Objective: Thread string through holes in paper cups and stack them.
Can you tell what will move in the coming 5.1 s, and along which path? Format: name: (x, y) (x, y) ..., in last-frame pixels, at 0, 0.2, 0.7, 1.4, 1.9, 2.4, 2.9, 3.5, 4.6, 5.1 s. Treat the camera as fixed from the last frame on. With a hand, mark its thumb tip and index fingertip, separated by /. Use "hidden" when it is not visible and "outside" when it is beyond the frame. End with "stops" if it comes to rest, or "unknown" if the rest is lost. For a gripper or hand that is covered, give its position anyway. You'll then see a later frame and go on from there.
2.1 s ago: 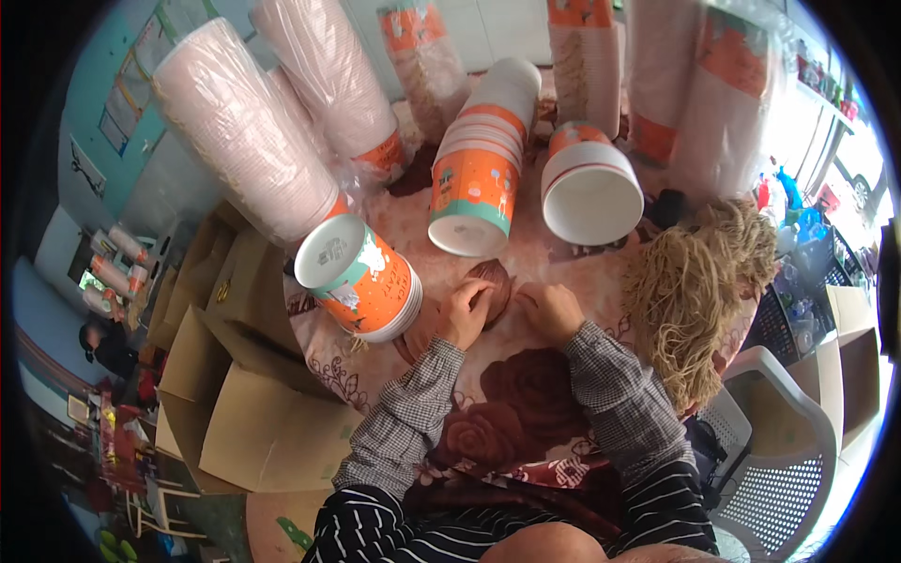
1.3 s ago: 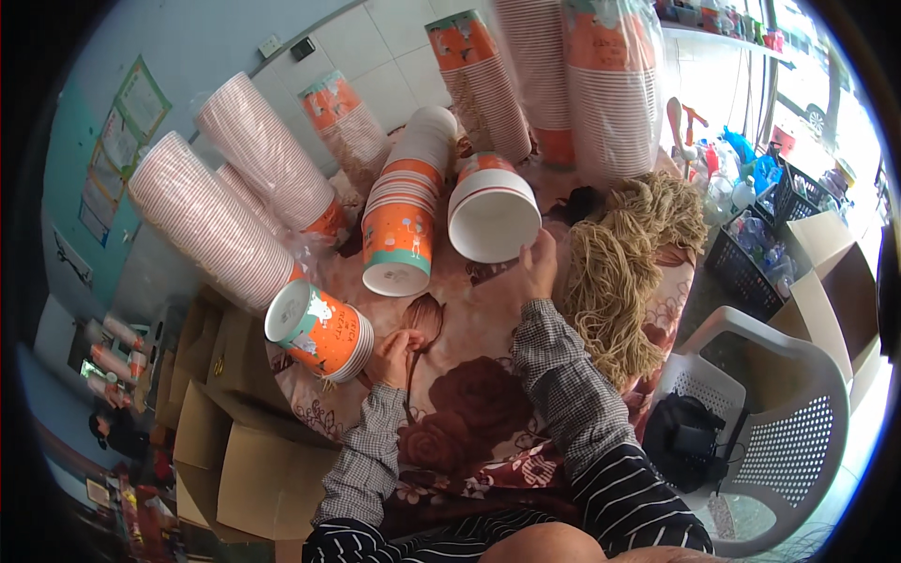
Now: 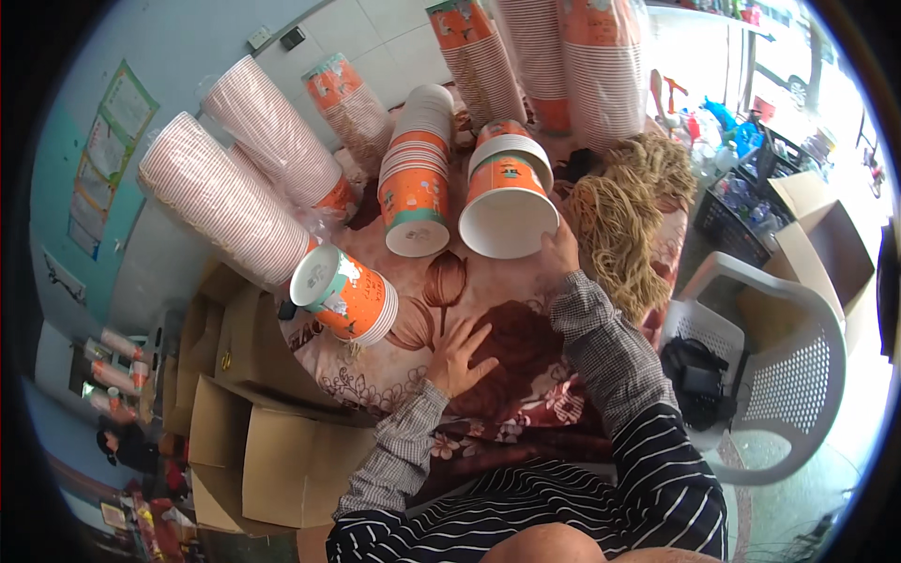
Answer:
orange and teal paper cup: (507, 208) (505, 259) (477, 342) (455, 366) (438, 361) (427, 317) (453, 313) (450, 323) (413, 345) (413, 345)
piece of tan twine: hidden hidden hidden hidden hidden hidden hidden (604, 221) (510, 491) (479, 512)
left hand: (497, 358)/(489, 323) (499, 406)/(491, 367) (420, 385)/(438, 386) (437, 388)/(434, 374) (436, 389)/(435, 371) (427, 350)/(424, 331) (447, 350)/(435, 338) (427, 352)/(407, 332) (457, 478)/(474, 482) (454, 494)/(460, 494)
right hand: (557, 231)/(558, 203) (554, 269)/(549, 246) (531, 346)/(526, 319) (519, 370)/(516, 342) (586, 375)/(581, 352) (607, 270)/(607, 262) (595, 236)/(593, 231) (591, 242)/(590, 238) (509, 465)/(503, 450) (475, 505)/(472, 493)

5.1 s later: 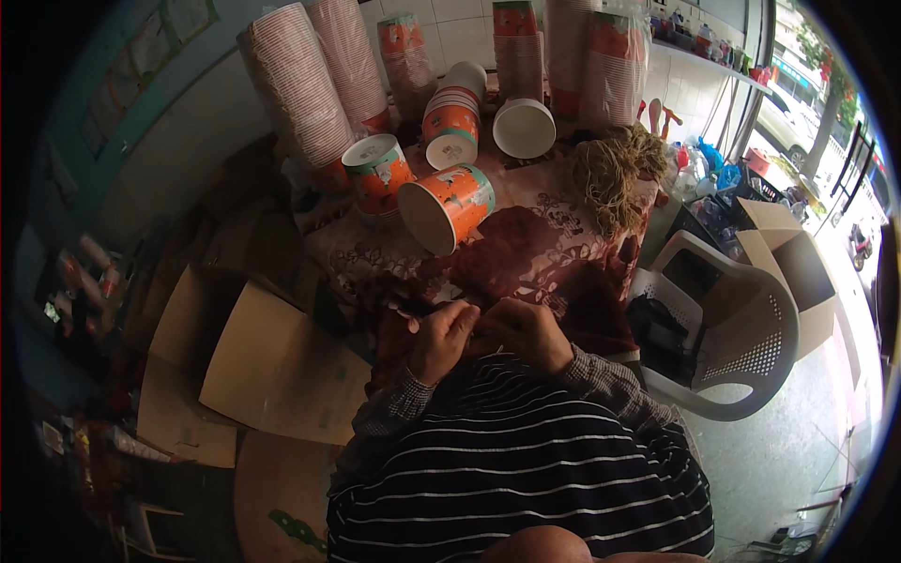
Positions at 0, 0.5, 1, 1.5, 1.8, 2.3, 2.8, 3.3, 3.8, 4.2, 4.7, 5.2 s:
orange and teal paper cup: (446, 208) (446, 208) (446, 208) (443, 204) (476, 253) (475, 304) (473, 305) (479, 311) (490, 342) stops
piece of tan twine: (493, 338) (487, 317) (487, 313) (525, 320) (529, 312) (489, 330) (488, 328) (485, 326) (488, 321) (485, 309) (484, 307) (482, 301)
left hand: (476, 307)/(475, 321) (484, 308)/(476, 323) (482, 315)/(480, 311) (452, 210)/(432, 201) (455, 276)/(444, 259) (473, 341)/(472, 314) (471, 341)/(474, 311) (482, 334)/(491, 313) (487, 319)/(487, 319) (482, 298)/(481, 302) (488, 288)/(487, 294) (480, 286)/(487, 289)
right hand: (492, 325)/(488, 317) (498, 327)/(498, 323) (498, 320)/(501, 311) (523, 285)/(523, 288) (530, 301)/(534, 293) (509, 334)/(511, 326) (505, 336)/(509, 327) (504, 335)/(506, 325) (507, 335)/(508, 322) (508, 320)/(511, 312) (503, 321)/(502, 310) (507, 326)/(511, 314)

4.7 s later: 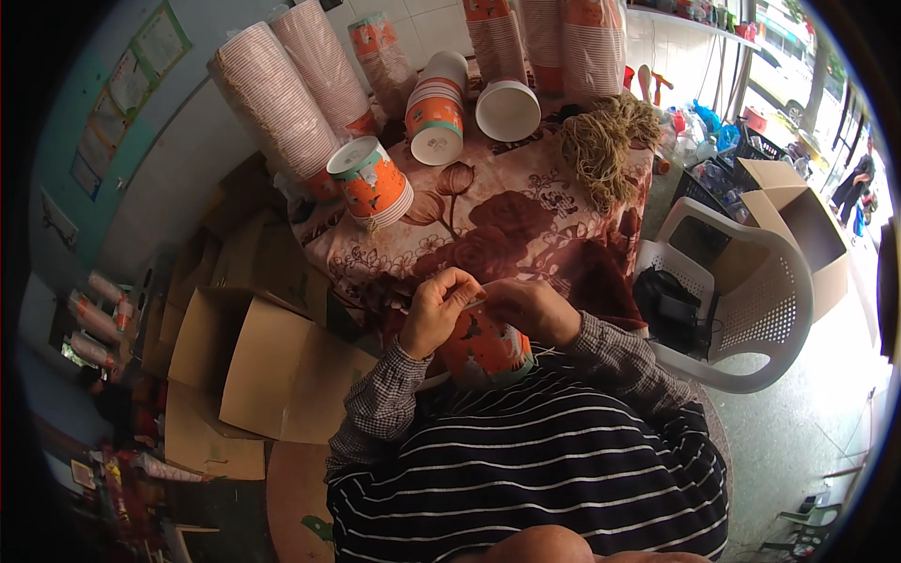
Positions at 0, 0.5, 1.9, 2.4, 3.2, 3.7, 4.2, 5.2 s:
piece of tan twine: (476, 301) (475, 295) (485, 283) (485, 277) (482, 277) (483, 279) stops
left hand: (477, 281)/(478, 287) (469, 281)/(478, 282) (476, 284)/(485, 284) (474, 280)/(477, 277) (479, 275)/(480, 263) (478, 273)/(477, 270) (476, 282)/(480, 279) (472, 277)/(481, 277)
right hand: (497, 314)/(495, 302) (503, 317)/(506, 305) (498, 286)/(493, 271) (512, 263)/(510, 257) (485, 267)/(489, 270) (494, 281)/(498, 281) (496, 282)/(495, 278) (486, 283)/(483, 275)

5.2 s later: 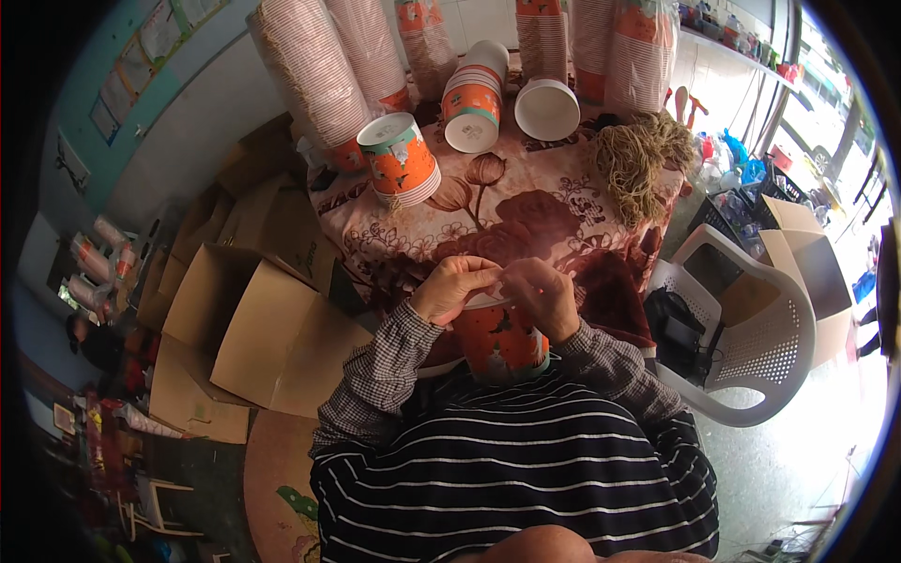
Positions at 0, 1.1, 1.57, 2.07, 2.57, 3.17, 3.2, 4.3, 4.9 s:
orange and teal paper cup: (503, 334) (505, 332) (505, 333) (507, 333) (511, 332) (513, 328) (513, 328) (559, 296) (466, 332)
piece of tan twine: (503, 279) (515, 286) (519, 286) (521, 282) (522, 271) (536, 264) (536, 266) (570, 240) (524, 230)
left hand: (497, 271)/(505, 273) (498, 291)/(500, 290) (511, 279)/(513, 283) (518, 280)/(521, 281) (525, 282)/(525, 275) (522, 296)/(519, 291) (521, 295)/(518, 291) (525, 358)/(549, 332) (454, 273)/(452, 274)
right hand: (511, 279)/(509, 271) (530, 264)/(528, 268) (527, 263)/(527, 264) (531, 263)/(533, 258) (530, 263)/(527, 252) (557, 248)/(554, 239) (555, 254)/(552, 245) (609, 143)/(600, 134) (554, 191)/(542, 184)

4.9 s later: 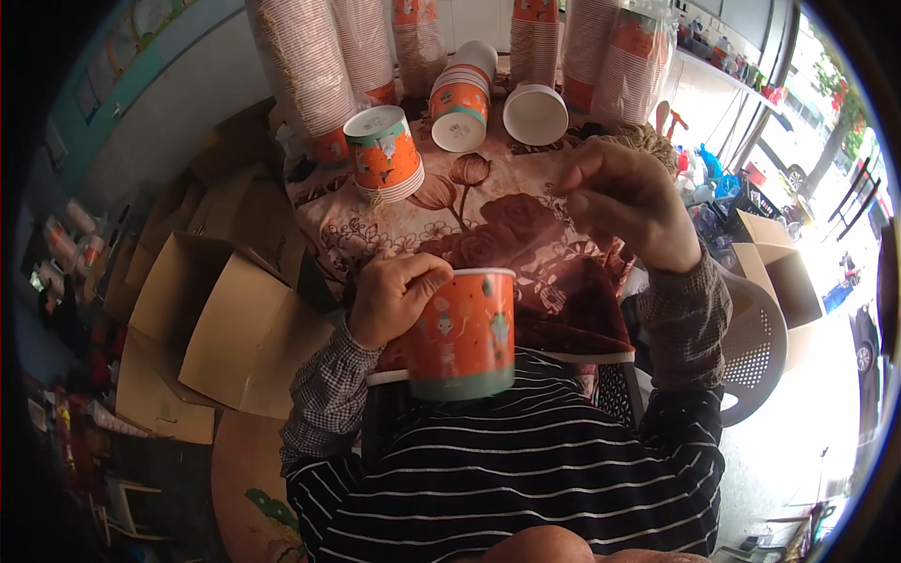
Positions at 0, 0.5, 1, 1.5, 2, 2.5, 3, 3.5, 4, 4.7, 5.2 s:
orange and teal paper cup: (460, 334) (495, 335) (506, 337) (503, 332) (504, 332) (505, 332) (509, 328) (495, 330) stops
piece of tan twine: (542, 232) (509, 286) (501, 288) (503, 289) (523, 287) (542, 284) (560, 281) (522, 286) (507, 290) (498, 310) (499, 316)
left hand: (451, 273)/(447, 274) (501, 304)/(504, 295) (518, 301)/(508, 297) (500, 295)/(499, 293) (501, 292)/(497, 295) (505, 295)/(501, 295) (492, 298)/(503, 282) (477, 296)/(481, 293) (496, 309)/(498, 295) (488, 306)/(492, 291) (484, 306)/(487, 293)
right hand: (576, 196)/(563, 188) (533, 277)/(518, 265) (518, 293)/(511, 276) (518, 300)/(517, 293) (523, 304)/(522, 296) (521, 306)/(522, 297) (589, 254)/(586, 255) (538, 273)/(534, 276) (530, 294)/(530, 290) (510, 344)/(511, 331) (514, 330)/(519, 322)

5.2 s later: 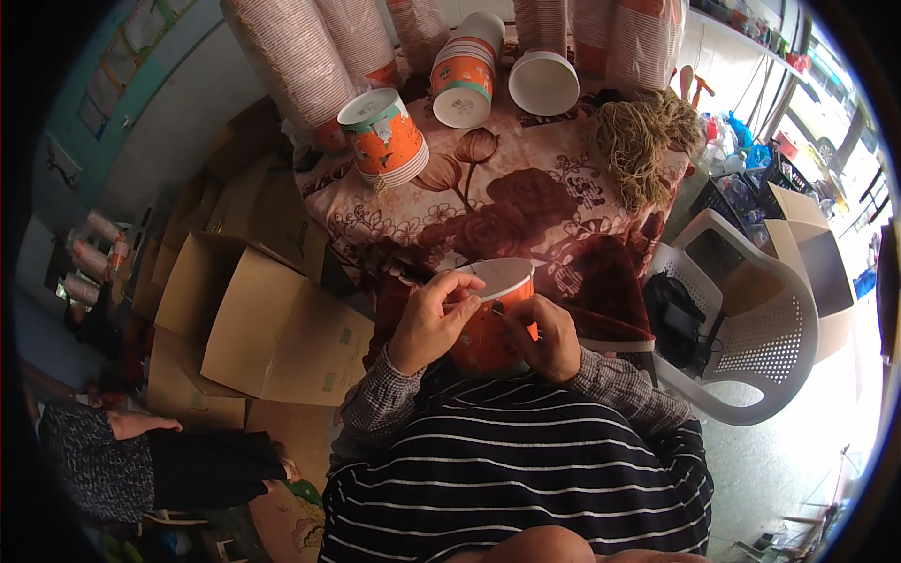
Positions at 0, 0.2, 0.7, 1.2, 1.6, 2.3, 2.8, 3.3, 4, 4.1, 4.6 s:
orange and teal paper cup: (487, 318) (484, 317) (483, 318) (495, 327) (492, 328) (490, 323) (504, 320) (501, 318) (504, 327) stops
piece of tan twine: (496, 308) (493, 308) (492, 297) (491, 285) (488, 274) (499, 275) (502, 265) stops
left hand: (479, 299)/(482, 284) (482, 304)/(485, 290) (488, 312)/(485, 310) (482, 291)/(477, 290) (479, 265)/(478, 260) (496, 277)/(493, 269) (494, 263)/(501, 263) (494, 270)/(498, 269) (487, 263)/(499, 262) (491, 267)/(502, 266) (495, 267)/(503, 270)
right hand: (512, 323)/(516, 315) (508, 326)/(512, 320) (507, 330)/(506, 318) (506, 265)/(501, 257) (492, 277)/(489, 272) (501, 261)/(504, 263) (527, 246)/(521, 244) (533, 238)/(530, 243) (502, 261)/(499, 260) (505, 257)/(502, 257) (511, 270)/(509, 266)

